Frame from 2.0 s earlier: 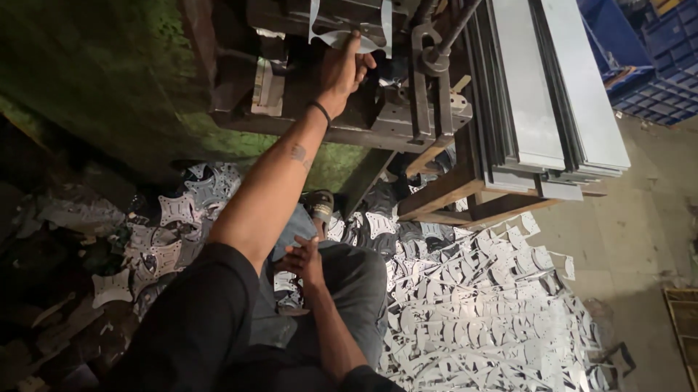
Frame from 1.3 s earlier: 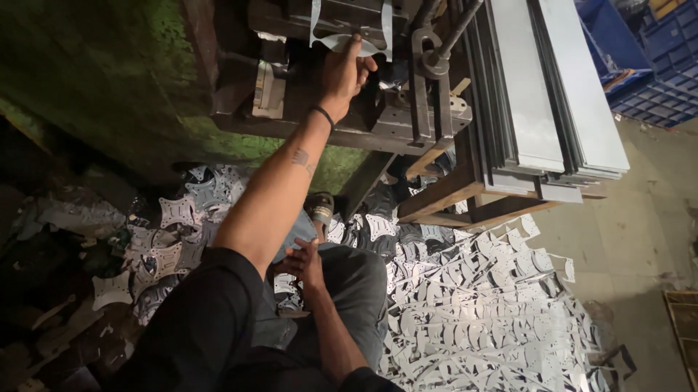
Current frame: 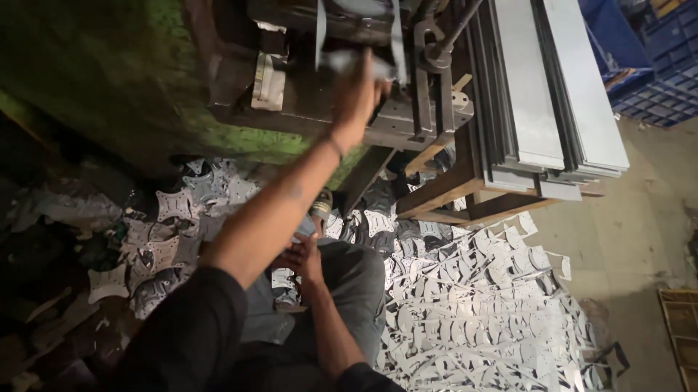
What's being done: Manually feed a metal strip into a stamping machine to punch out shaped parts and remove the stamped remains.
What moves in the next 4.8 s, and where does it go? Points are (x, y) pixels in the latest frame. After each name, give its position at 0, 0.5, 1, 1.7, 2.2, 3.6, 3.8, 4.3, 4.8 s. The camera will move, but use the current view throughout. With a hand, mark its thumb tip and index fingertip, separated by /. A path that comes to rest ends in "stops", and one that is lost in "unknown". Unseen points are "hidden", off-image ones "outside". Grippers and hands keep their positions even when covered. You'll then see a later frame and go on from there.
punched metal strip: (359, 33) (347, 33) (352, 35) (341, 56) (351, 62) (340, 105) stops
left hand: (368, 49)/(383, 68) (353, 91)/(365, 113) (358, 91)/(368, 115) (347, 96)/(356, 109) (361, 82)/(372, 103) (345, 183)/(362, 204) stops

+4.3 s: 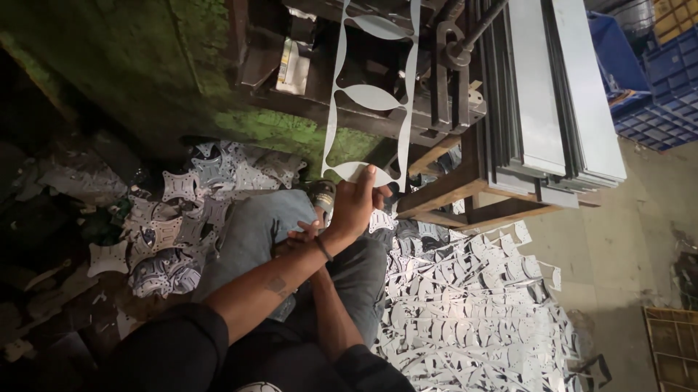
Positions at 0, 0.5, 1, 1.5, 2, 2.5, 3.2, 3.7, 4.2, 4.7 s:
punched metal strip: (372, 95) (370, 95) (371, 94) (370, 93) (396, 62) (359, 120) (370, 115) (370, 119) (374, 117) (377, 133)
left hand: (370, 169)/(383, 190) (369, 168)/(381, 188) (368, 168)/(383, 188) (369, 168)/(381, 186) (404, 147)/(420, 166) (354, 251)/(355, 239) (368, 254)/(356, 238) (373, 262)/(363, 250) (368, 262)/(377, 253) (386, 244)/(394, 255)
right hand: (316, 221)/(297, 224) (316, 221)/(297, 223) (316, 221)/(297, 224) (315, 224)/(297, 225) (314, 221)/(301, 213) (323, 229)/(307, 215) (321, 224)/(307, 219) (317, 225)/(307, 221) (319, 227)/(309, 219) (453, 148)/(413, 132)

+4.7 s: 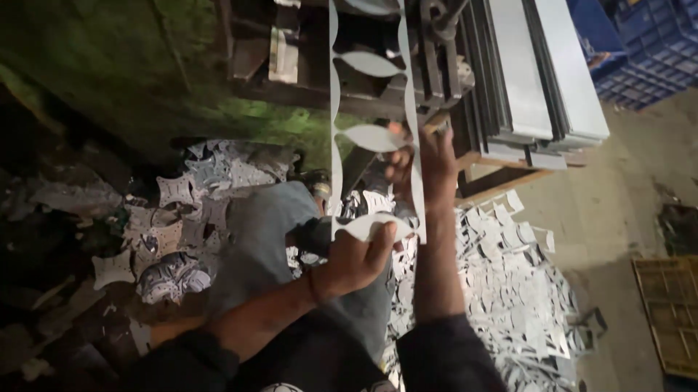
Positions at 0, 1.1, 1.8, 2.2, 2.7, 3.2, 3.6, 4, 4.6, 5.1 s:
punched metal strip: (373, 120) (405, 164) (473, 203) (697, 328) hidden hidden hidden hidden hidden hidden
left hand: (392, 226)/(399, 237) (333, 210)/(356, 216) (311, 228)/(316, 233) (310, 232)/(315, 237) (319, 236)/(322, 237) (318, 234)/(319, 237) (315, 232)/(315, 239) (312, 231)/(312, 233) (312, 227)/(314, 227) (309, 223)/(317, 226)
right hand: (447, 130)/(407, 118) (447, 239)/(440, 244) outside/(547, 387) outside (427, 320)/(430, 329) (378, 219)/(375, 213) (316, 228)/(311, 230) (312, 228)/(308, 229) stops

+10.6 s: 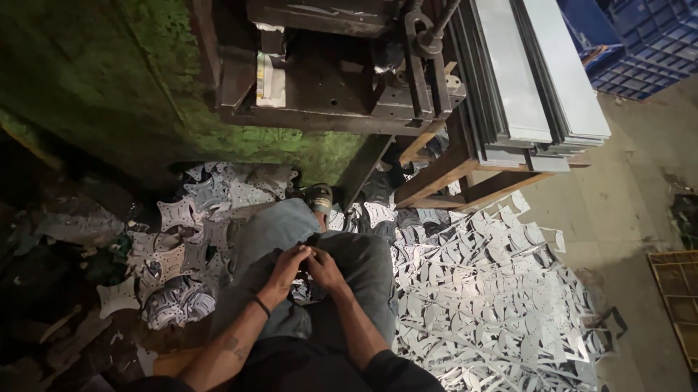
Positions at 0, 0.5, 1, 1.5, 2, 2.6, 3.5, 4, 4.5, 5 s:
punched metal strip: hidden hidden hidden hidden hidden hidden outside outside outside (377, 1)
left hand: (305, 250)/(311, 253) (305, 249)/(311, 255) (305, 249)/(311, 254) (329, 209)/(327, 206) (342, 69)/(346, 80) (340, 65)/(342, 77) (353, 44)/(355, 65) (346, 49)/(350, 72) (349, 11)/(363, 43) (349, 17)/(357, 39)
right hand: (306, 252)/(300, 248) (306, 252)/(300, 249) (306, 251)/(300, 248) (334, 230)/(308, 228) (337, 231)/(317, 232) (334, 231)/(316, 233) (329, 226)/(311, 229) stops

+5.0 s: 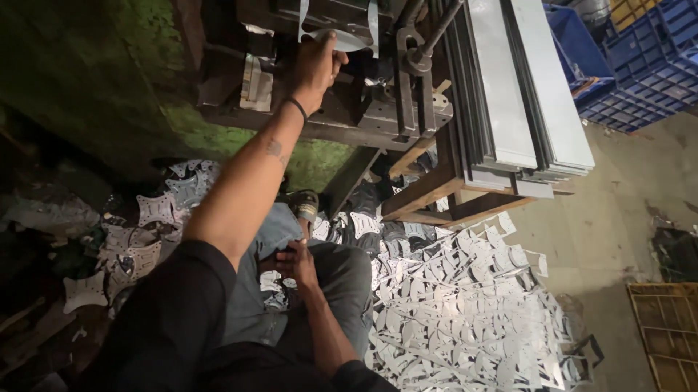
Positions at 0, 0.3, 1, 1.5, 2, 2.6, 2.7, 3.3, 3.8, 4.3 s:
punched metal strip: (339, 26) (337, 26) (362, 29) (316, 60) (324, 73) (326, 62) (327, 60) (323, 63) (316, 58) (318, 71)
left hand: (332, 34)/(340, 57) (327, 31)/(334, 61) (355, 17)/(362, 56) (325, 95)/(333, 115) (324, 101)/(332, 124) (325, 110)/(331, 132) (326, 111)/(331, 131) (326, 112)/(333, 132) (334, 88)/(345, 110) (347, 91)/(359, 111)

